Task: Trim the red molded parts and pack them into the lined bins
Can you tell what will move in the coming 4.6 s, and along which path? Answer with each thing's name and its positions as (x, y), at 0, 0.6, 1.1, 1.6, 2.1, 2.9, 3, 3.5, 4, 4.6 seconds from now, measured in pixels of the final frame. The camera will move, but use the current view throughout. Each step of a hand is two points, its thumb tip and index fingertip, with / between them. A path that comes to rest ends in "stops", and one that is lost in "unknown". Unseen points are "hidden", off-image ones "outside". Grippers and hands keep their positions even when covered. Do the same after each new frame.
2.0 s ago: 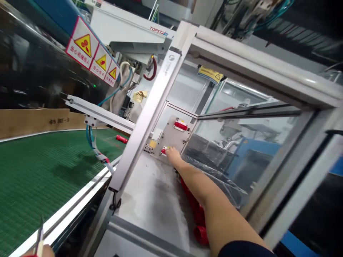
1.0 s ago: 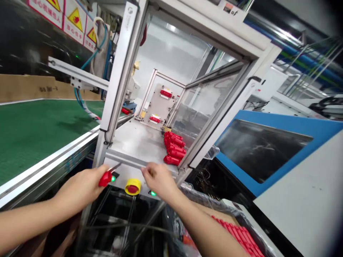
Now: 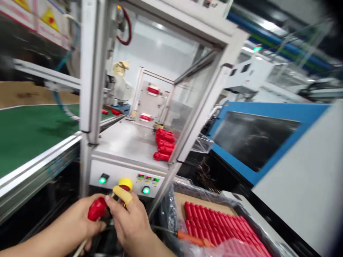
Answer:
cream utility knife: (84, 243) outside outside outside hidden hidden hidden hidden hidden hidden
right hand: (115, 211)/(109, 198) outside unknown

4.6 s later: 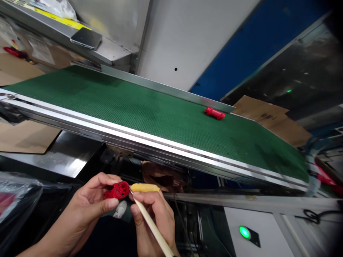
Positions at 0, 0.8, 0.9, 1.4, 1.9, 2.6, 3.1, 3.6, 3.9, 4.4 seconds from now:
red molded plastic part: (117, 192) (116, 193) (114, 195) (110, 202) (106, 209) (108, 204) (104, 210) (113, 202) (112, 204) (117, 189)
cream utility knife: (152, 226) (159, 222) (145, 231) (168, 214) (159, 221) (158, 225) (160, 208) (158, 221) (177, 189) (158, 225)
left hand: (119, 195)/(116, 185) (115, 188)/(122, 180) (116, 184)/(125, 180) (115, 180)/(124, 189) (115, 181)/(119, 199) (113, 184)/(119, 196) (117, 184)/(120, 205) (118, 186)/(121, 197) (114, 187)/(119, 197) (114, 183)/(118, 168)
right hand: (136, 207)/(135, 197) (134, 206)/(131, 198) (133, 207)/(123, 205) (139, 205)/(139, 195) (125, 214)/(127, 201) (128, 212)/(130, 201) (149, 226)/(141, 218) (126, 200)/(121, 197) (146, 179)/(145, 184) (129, 202)/(126, 210)

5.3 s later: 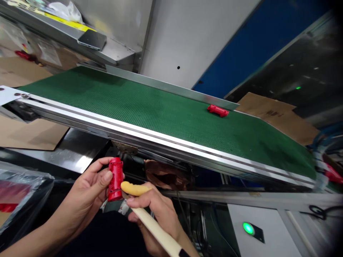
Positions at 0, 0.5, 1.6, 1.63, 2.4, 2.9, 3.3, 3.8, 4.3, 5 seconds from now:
red molded plastic part: (115, 180) (116, 180) (117, 180) (117, 180) (127, 183) (125, 186) (125, 187) (127, 186) (124, 188) (124, 185)
cream utility knife: (156, 231) (163, 226) (163, 223) (162, 223) (165, 214) (165, 219) (163, 215) (169, 216) (163, 220) (164, 215)
left hand: (116, 173)/(115, 161) (115, 170)/(118, 160) (117, 170)/(120, 161) (118, 170)/(120, 161) (120, 176)/(131, 175) (124, 186)/(125, 182) (125, 187)/(127, 183) (124, 185)/(125, 181) (121, 188)/(123, 181) (120, 187)/(123, 179)
right hand: (133, 216)/(126, 209) (131, 217)/(130, 205) (130, 213)/(129, 204) (130, 212)/(129, 204) (140, 189)/(136, 181) (137, 198)/(133, 190) (137, 197)/(132, 190) (141, 198)/(138, 188) (137, 198)/(132, 191) (138, 196)/(135, 188)

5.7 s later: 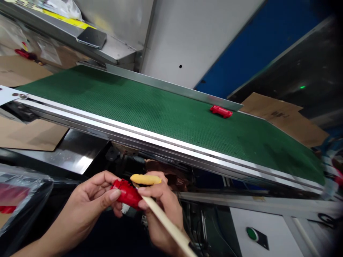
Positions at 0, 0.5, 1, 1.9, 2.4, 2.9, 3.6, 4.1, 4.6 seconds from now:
red molded plastic part: (128, 194) (132, 193) (125, 194) (126, 185) (116, 183) (114, 183) (114, 181) (115, 182) (119, 190)
cream utility knife: (167, 223) (189, 218) (172, 223) (187, 189) (178, 217) (169, 229) (177, 227) (168, 233) (171, 246)
left hand: (119, 188)/(123, 187) (123, 193)/(126, 180) (123, 193)/(125, 180) (114, 186)/(117, 173) (123, 190)/(124, 175) (122, 189)/(122, 175) (120, 187)/(121, 173) (115, 185)/(120, 168) (116, 186)/(128, 170)
right hand: (142, 201)/(139, 194) (155, 193)/(152, 187) (138, 205)/(135, 196) (159, 182)/(156, 184) (149, 195)/(146, 188) (144, 205)/(140, 194) (141, 211)/(141, 198) (133, 220)/(131, 208) (146, 213)/(142, 209)

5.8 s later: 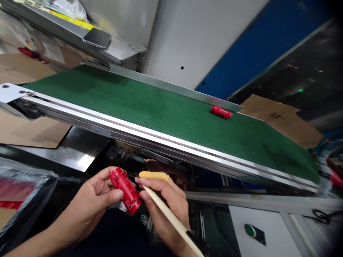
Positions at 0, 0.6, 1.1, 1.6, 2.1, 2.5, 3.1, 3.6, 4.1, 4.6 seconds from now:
red molded plastic part: (125, 191) (123, 186) (123, 184) (124, 185) (123, 185) (126, 187) (127, 187) (123, 188) (121, 187) (122, 181)
cream utility knife: (171, 220) (161, 222) (158, 219) (161, 217) (160, 217) (172, 215) (179, 211) (163, 218) (151, 220) (179, 187)
left hand: (126, 189)/(126, 175) (125, 190)/(124, 177) (125, 190)/(124, 178) (125, 190)/(125, 176) (125, 189)/(125, 176) (125, 190)/(123, 177) (126, 188)/(123, 174) (123, 192)/(122, 176) (123, 192)/(121, 176) (123, 185)/(116, 167)
right hand: (144, 193)/(141, 181) (135, 199)/(131, 186) (135, 200)/(130, 187) (137, 200)/(134, 187) (136, 199)/(133, 186) (144, 195)/(141, 180) (145, 194)/(141, 181) (136, 201)/(132, 187) (131, 205)/(128, 190) (158, 181)/(153, 182)

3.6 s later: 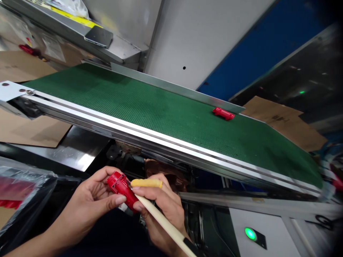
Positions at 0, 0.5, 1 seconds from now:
red molded plastic part: (123, 191) (121, 190) (122, 183)
cream utility knife: (165, 224) (153, 226) (180, 190)
left hand: (123, 195)/(123, 178) (123, 195)/(122, 178) (123, 187)/(116, 169)
right hand: (137, 205)/(133, 191) (132, 210)/(129, 194) (159, 183)/(153, 184)

